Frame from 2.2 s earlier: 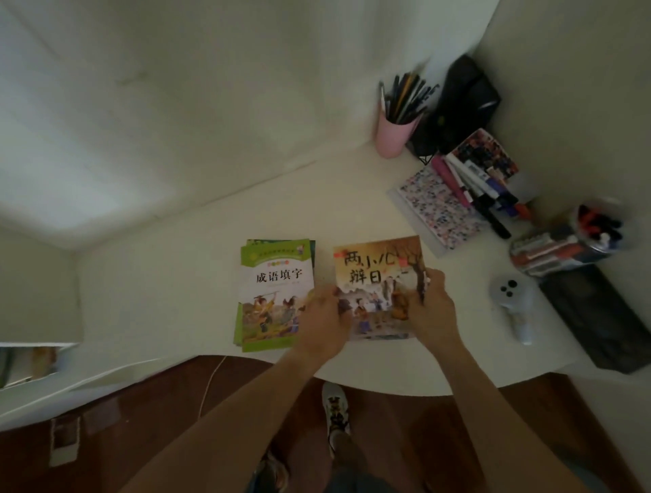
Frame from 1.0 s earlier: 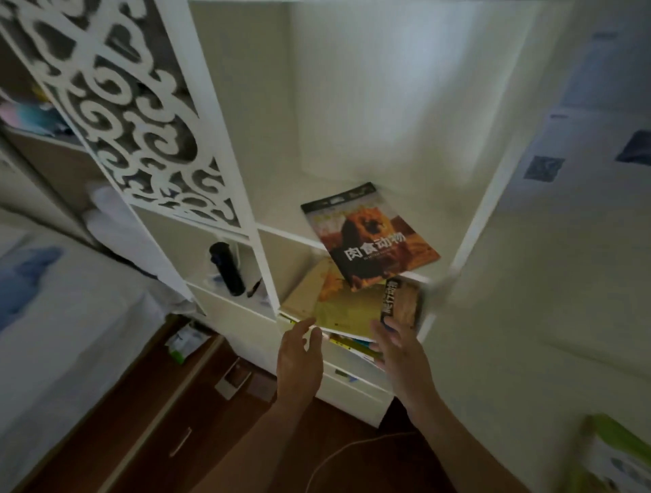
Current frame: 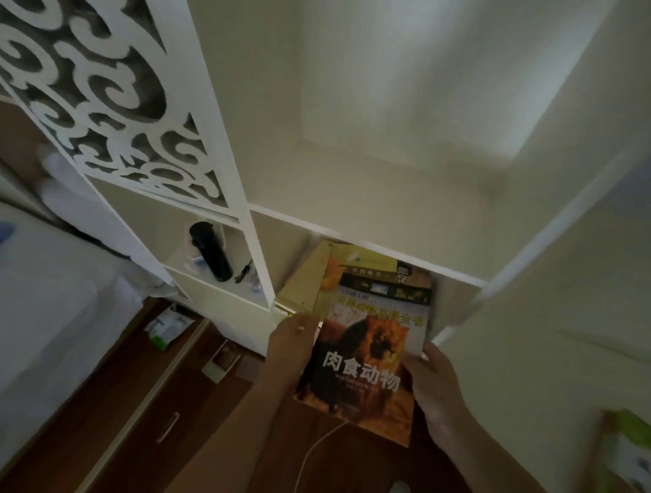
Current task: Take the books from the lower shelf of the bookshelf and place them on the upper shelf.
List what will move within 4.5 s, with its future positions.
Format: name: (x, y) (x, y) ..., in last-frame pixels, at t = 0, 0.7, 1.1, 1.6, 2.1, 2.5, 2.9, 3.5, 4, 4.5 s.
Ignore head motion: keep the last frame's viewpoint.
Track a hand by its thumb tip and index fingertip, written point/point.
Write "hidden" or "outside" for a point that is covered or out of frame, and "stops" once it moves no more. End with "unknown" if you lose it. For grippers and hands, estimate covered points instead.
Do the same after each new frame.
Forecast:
lion cover book: (366, 354) (357, 295) (305, 353) hidden hidden hidden hidden hidden hidden hidden
olive book with dark spine: (351, 264) (355, 341) (233, 305) hidden hidden hidden hidden hidden hidden hidden
left hand: (311, 314)/(318, 323) (336, 286)/(332, 284) (270, 362)/(272, 326) unknown
right hand: (405, 349)/(394, 339) (372, 287)/(377, 278) (348, 344)/(362, 316) unknown

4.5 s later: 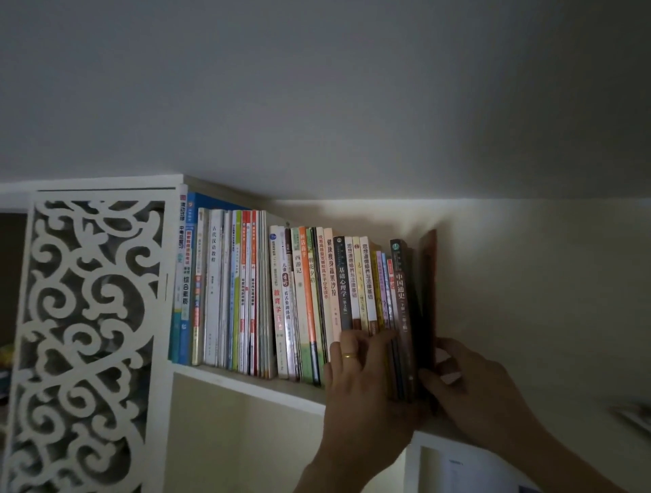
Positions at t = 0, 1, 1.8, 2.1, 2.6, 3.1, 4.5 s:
lion cover book: (429, 310) (299, 306) (312, 320) (362, 304) (368, 295) (237, 297) (350, 295)
olive book with dark spine: (404, 315) (404, 315) (445, 280) (466, 282) (449, 280) (371, 286) (495, 268)
bunch of yellow, purple and white books: (387, 290) (387, 290) (435, 288) (462, 287) (458, 285) (394, 289) (483, 275)
bunch of black and cream books: (355, 285) (355, 285) (403, 299) (432, 297) (425, 296) (358, 298) (456, 284)
pair of peach-spined books: (328, 290) (328, 290) (328, 290) (328, 290) (328, 290) (328, 290) (409, 292)
left hand: (434, 399)/(405, 333) (255, 311)/(257, 291) (275, 343)/(280, 318) (375, 357)/(343, 306) (379, 342)/(343, 293) (239, 362)/(221, 328) (347, 336)/(335, 307)
right hand: (420, 369)/(418, 341) (352, 337)/(415, 286) (373, 338)/(456, 286) (393, 337)/(477, 286) (389, 337)/(477, 283) (326, 337)/(438, 286) (405, 311)/(513, 272)

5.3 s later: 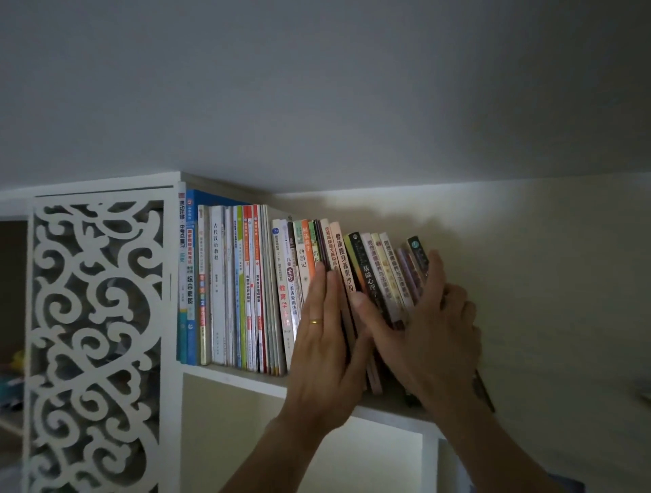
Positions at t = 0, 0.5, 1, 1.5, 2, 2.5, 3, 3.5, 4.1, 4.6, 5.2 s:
olive book with dark spine: (420, 259) (448, 299) (445, 292) (381, 273) (339, 284) (403, 292) (379, 259) (401, 315) (401, 315) hidden hidden
bunch of yellow, purple and white books: (407, 272) (428, 320) (428, 320) (458, 378) (419, 312) (497, 291) (441, 316) (440, 324) (446, 379) hidden hidden
pair of peach-spined books: (344, 280) (353, 295) (353, 295) (353, 295) (353, 295) (353, 295) (353, 295) (353, 295) (353, 295) hidden hidden
left hand: (365, 326)/(331, 275) (432, 376)/(373, 280) (508, 314)/(454, 311) (434, 262)/(423, 269) (427, 296)/(407, 296) (450, 290)/(428, 273) (420, 289)/(390, 246) (423, 376)/(393, 320) outside outside outside
right hand: (362, 298)/(436, 257) (449, 341)/(443, 317) (459, 370)/(460, 362) (454, 357)/(445, 330) (424, 361)/(432, 313) (500, 318)/(524, 318) (430, 379)/(436, 312) (454, 402)/(467, 332) outside outside outside

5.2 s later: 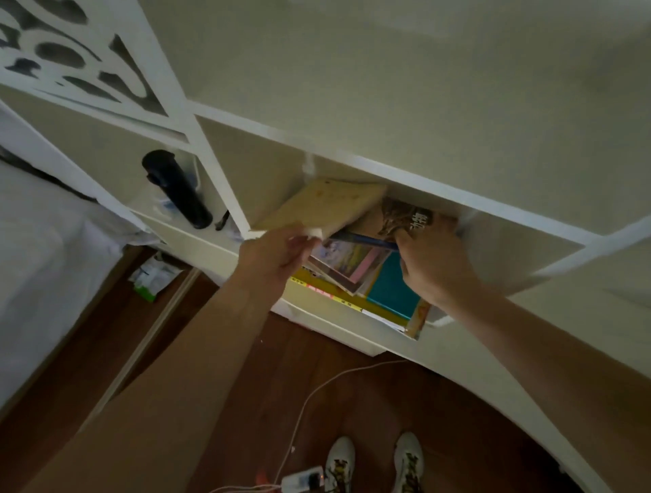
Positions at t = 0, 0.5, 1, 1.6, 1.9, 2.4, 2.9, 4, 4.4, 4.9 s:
thin books with reptile cover: (392, 226) (385, 253) (367, 237) (341, 276) (333, 280) (412, 435) outside hidden hidden hidden
cream paperback book: (320, 206) (316, 213) (316, 238) (286, 277) (268, 259) (437, 300) outside hidden hidden hidden
left hand: (303, 230)/(304, 233) (296, 233)/(292, 242) (308, 284)/(302, 281) (319, 289)/(304, 285) (316, 289)/(300, 278) (333, 458)/(326, 370) (546, 385)/(551, 352) unknown
right hand: (410, 266)/(411, 254) (389, 283)/(385, 280) (445, 295)/(440, 265) (361, 254)/(387, 239) (350, 270)/(365, 276) (466, 445)/(461, 394) outside unknown

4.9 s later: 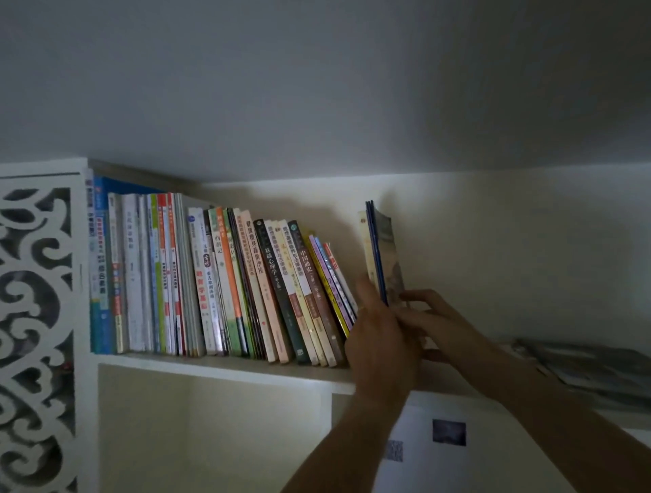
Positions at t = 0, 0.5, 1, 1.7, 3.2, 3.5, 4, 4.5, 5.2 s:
olive book with dark spine: (316, 290) (316, 290) (316, 290) (316, 290) (300, 257) (312, 249) (364, 240) (312, 259) (335, 285)
thin books with reptile cover: (384, 264) (390, 286) (349, 258) (149, 291) (144, 302) (153, 302) (255, 253) (245, 262) (248, 283)
cream paperback book: (367, 254) (373, 296) (334, 258) (334, 258) (355, 313) (368, 316) (409, 304) (338, 245) (375, 263)
bunch of yellow, purple and white books: (335, 285) (335, 285) (335, 285) (335, 285) (322, 252) (334, 244) (384, 236) (333, 254) (353, 307)
bunch of black and cream books: (292, 293) (292, 293) (292, 293) (292, 293) (285, 268) (300, 259) (351, 245) (298, 269) (297, 288)
pair of peach-spined books: (262, 287) (262, 287) (262, 287) (262, 287) (265, 279) (277, 270) (322, 261) (278, 284) (269, 287)
left hand: (403, 311)/(370, 270) (394, 324)/(381, 288) (395, 275)/(376, 275) (146, 316)/(117, 307) (127, 321)/(122, 311) (139, 316)/(132, 301) (261, 279)/(247, 257) (267, 294)/(239, 262) (361, 339)/(326, 254)
right hand: (391, 303)/(392, 297) (403, 307)/(393, 318) (363, 342)/(371, 312) (299, 308)/(352, 259) (269, 311)/(339, 237) (280, 294)/(353, 234) (320, 277)/(406, 228) (274, 297)/(355, 237) (374, 289)/(370, 310)

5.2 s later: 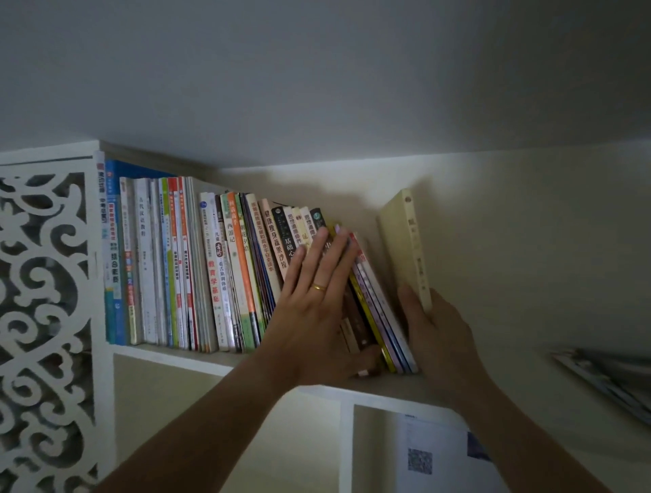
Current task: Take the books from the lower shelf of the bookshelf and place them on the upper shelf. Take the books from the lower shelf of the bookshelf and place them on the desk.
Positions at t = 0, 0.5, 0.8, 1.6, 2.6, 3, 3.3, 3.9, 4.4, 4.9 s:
olive book with dark spine: (348, 295) (348, 295) (348, 295) (348, 295) (348, 295) (315, 272) (295, 272) stops
cream paperback book: (407, 254) (421, 261) (446, 253) (374, 268) (353, 276) (327, 273) (317, 274) stops
bunch of yellow, purple and white books: (380, 305) (359, 257) (361, 253) (325, 219) (375, 282) (347, 272) (347, 281) (343, 287) (343, 287) (337, 366)
bunch of black and cream books: (295, 232) (295, 232) (295, 232) (295, 232) (295, 232) (294, 254) (322, 280) stops
pair of peach-spined books: (269, 244) (269, 244) (269, 244) (269, 244) (269, 244) (260, 235) (274, 323) stops
left hand: (388, 342)/(350, 244) (403, 295)/(365, 273) (415, 300)/(360, 274) (332, 207)/(285, 197) (351, 318)/(301, 254) (313, 316)/(280, 249) (335, 306)/(327, 248) (272, 236)/(256, 192) (263, 217)/(260, 175) outside/(240, 458)
right hand: (405, 285)/(399, 309) (414, 297)/(412, 301) (438, 337)/(441, 320) (350, 320)/(355, 282) (346, 358)/(384, 295) (301, 354)/(351, 286) (307, 366)/(354, 249) (310, 337)/(351, 260) (314, 357)/(346, 280) outside/(305, 490)

